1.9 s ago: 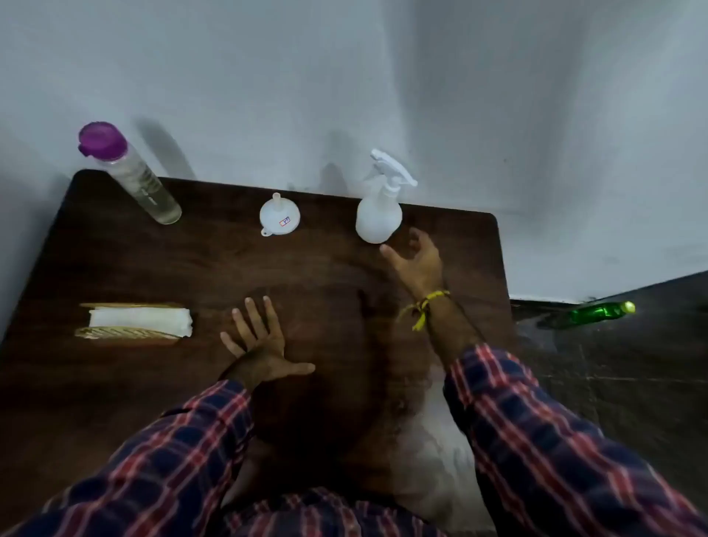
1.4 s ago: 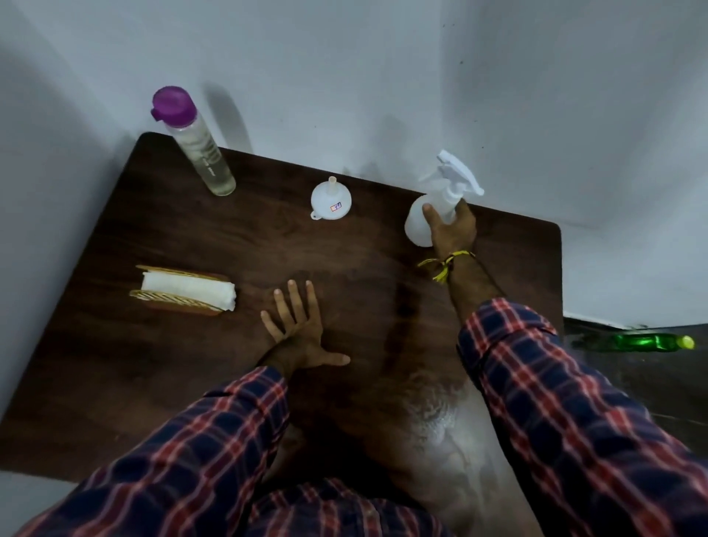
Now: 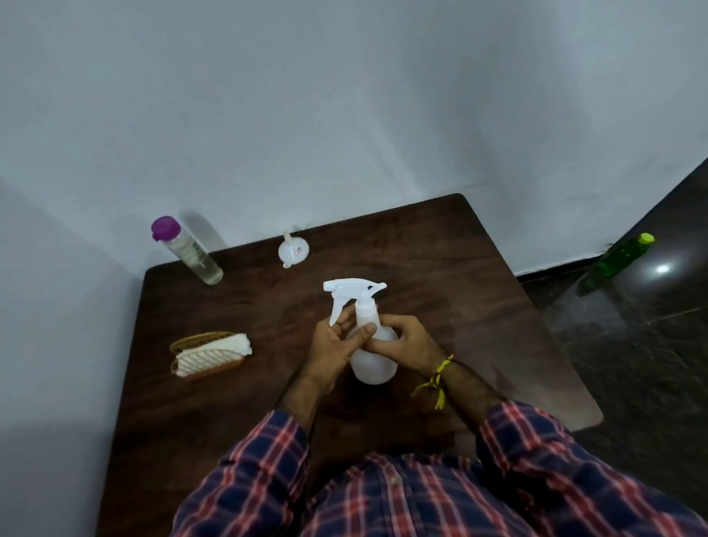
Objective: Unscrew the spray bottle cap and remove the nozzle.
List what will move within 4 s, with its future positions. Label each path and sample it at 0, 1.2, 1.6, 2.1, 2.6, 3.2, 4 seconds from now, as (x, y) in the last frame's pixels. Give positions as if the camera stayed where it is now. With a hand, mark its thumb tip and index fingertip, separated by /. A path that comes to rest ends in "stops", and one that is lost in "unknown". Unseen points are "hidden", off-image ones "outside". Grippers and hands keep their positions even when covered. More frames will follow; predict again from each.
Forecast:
white translucent spray bottle body: (374, 357) (393, 356) (379, 328) (367, 294) (351, 293) (360, 299) (386, 338)
white trigger spray nozzle with tube: (354, 292) (344, 264) (323, 259) (286, 239) (264, 239) (271, 244) (233, 217)
left hand: (376, 328)/(368, 307) (370, 283)/(373, 274) (348, 278)/(348, 265) (319, 249)/(317, 242) (299, 251)/(295, 240) (307, 252)/(299, 241) (268, 223)/(259, 218)
right hand: (359, 341)/(358, 324) (385, 327)/(366, 322) (361, 316)/(367, 296) (393, 273)/(369, 283) (381, 287)/(367, 282) (387, 286)/(363, 287) (402, 369)/(389, 318)

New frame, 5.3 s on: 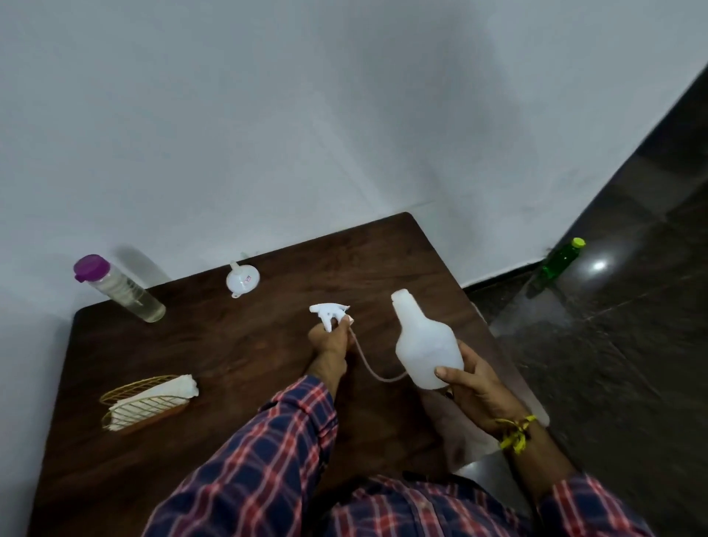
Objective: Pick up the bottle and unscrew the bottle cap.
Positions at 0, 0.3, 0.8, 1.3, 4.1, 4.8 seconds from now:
white translucent spray bottle body: (426, 348) (443, 337) (383, 346) (300, 383) (305, 389) (305, 389)
white trigger spray nozzle with tube: (330, 313) (340, 316) (346, 319) stops
tall clear bottle: (128, 295) (128, 295) (128, 295) (128, 295) (138, 312) (194, 430)
purple bottle cap: (92, 268) (92, 268) (92, 268) (92, 268) (110, 280) (164, 410)
left hand: (350, 320)/(347, 320) (358, 324)/(356, 327) (326, 346)/(303, 341) (240, 481)/(202, 446) (163, 487)/(81, 484) (182, 482)/(173, 470)
right hand: (433, 376)/(427, 341) (449, 361)/(449, 335) (381, 378)/(386, 340) (289, 424)/(306, 371) (108, 316)/(135, 301) (168, 453)/(176, 409)

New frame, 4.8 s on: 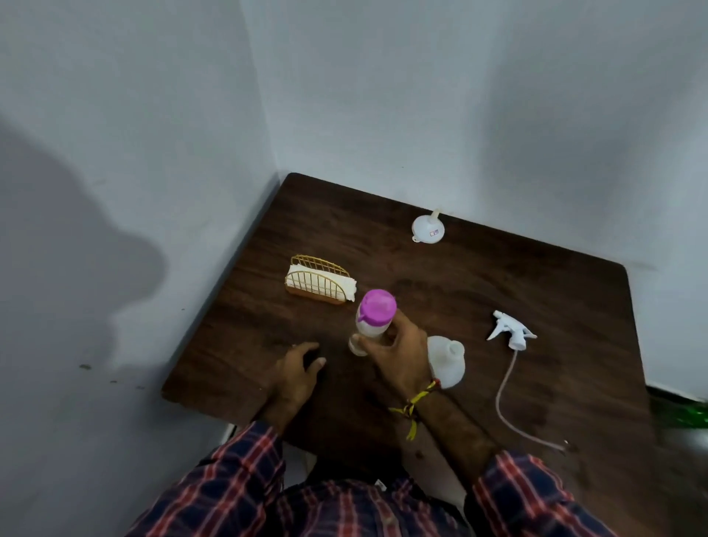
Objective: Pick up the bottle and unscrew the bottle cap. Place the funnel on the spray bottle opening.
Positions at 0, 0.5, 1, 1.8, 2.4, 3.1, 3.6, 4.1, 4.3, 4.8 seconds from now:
tall clear bottle: (368, 332) (389, 382) (410, 377) (439, 337) (419, 347) (390, 352) (387, 349) stops
purple bottle cap: (377, 307) (398, 366) (445, 325) (474, 296) (434, 321) (394, 328) (328, 345) (321, 352) stops
left hand: (322, 358)/(316, 344) (385, 399)/(368, 340) (471, 344)/(459, 313) (481, 310)/(477, 263) (438, 349)/(462, 297) (408, 349)/(398, 306) (346, 360)/(327, 327) (335, 369)/(315, 333) (344, 378)/(309, 325) (355, 379)/(315, 319)
right hand: (355, 338)/(371, 308) (377, 389)/(389, 354) (397, 361)/(410, 317) (417, 327)/(436, 307) (393, 342)/(411, 313) (367, 357)/(382, 323) (365, 365)/(383, 330) (368, 371)/(383, 330) (399, 358)/(396, 325) (423, 253)/(428, 240)

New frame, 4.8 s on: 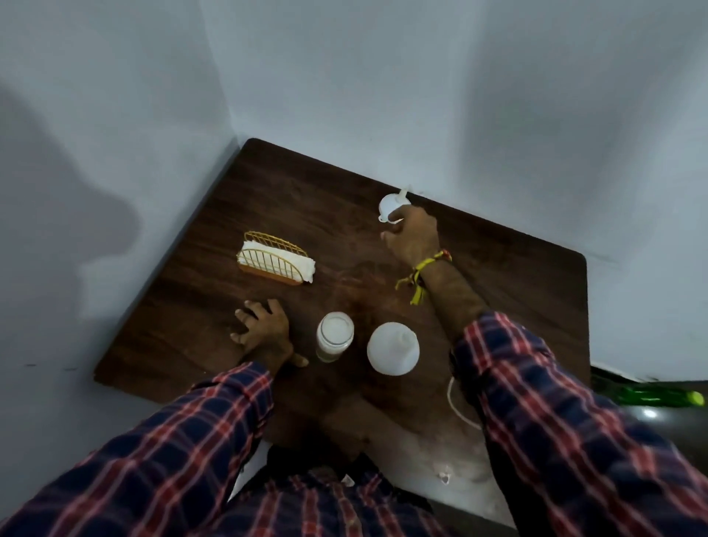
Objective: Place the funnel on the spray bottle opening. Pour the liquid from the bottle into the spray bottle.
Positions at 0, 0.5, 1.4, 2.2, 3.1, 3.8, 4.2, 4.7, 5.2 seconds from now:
tall clear bottle: (333, 337) (333, 337) (333, 337) (333, 337) (333, 337) (333, 337) (336, 335) (362, 389) (510, 387)
small white funnel: (394, 207) (389, 202) (419, 262) (471, 329) (418, 331) (419, 334) stops
left hand: (306, 365)/(268, 301) (304, 363)/(269, 301) (311, 369)/(268, 320) (412, 385)/(380, 340) (414, 359)/(397, 329) (332, 397)/(313, 390) (295, 402)/(304, 366) (330, 371)/(328, 334) (440, 375)/(409, 291)
right hand: (383, 237)/(390, 223) (384, 200)/(395, 199) (430, 245)/(424, 246) (463, 327)/(455, 327) (421, 316)/(436, 320) (333, 368)/(367, 328) (308, 349)/(343, 322) (338, 397)/(367, 365) (479, 402)/(515, 368)

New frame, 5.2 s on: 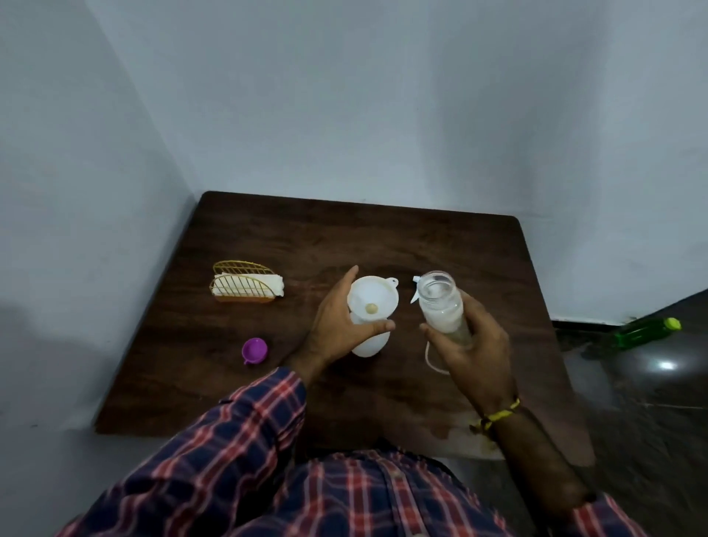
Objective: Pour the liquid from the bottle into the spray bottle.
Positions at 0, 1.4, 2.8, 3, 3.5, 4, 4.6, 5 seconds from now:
tall clear bottle: (445, 311) (453, 299) (453, 292) stops
left hand: (393, 324)/(355, 266) (398, 322)/(366, 276) stops
right hand: (423, 329)/(443, 294) (437, 313)/(427, 277) (437, 312)/(425, 273) (440, 311)/(424, 273) stops

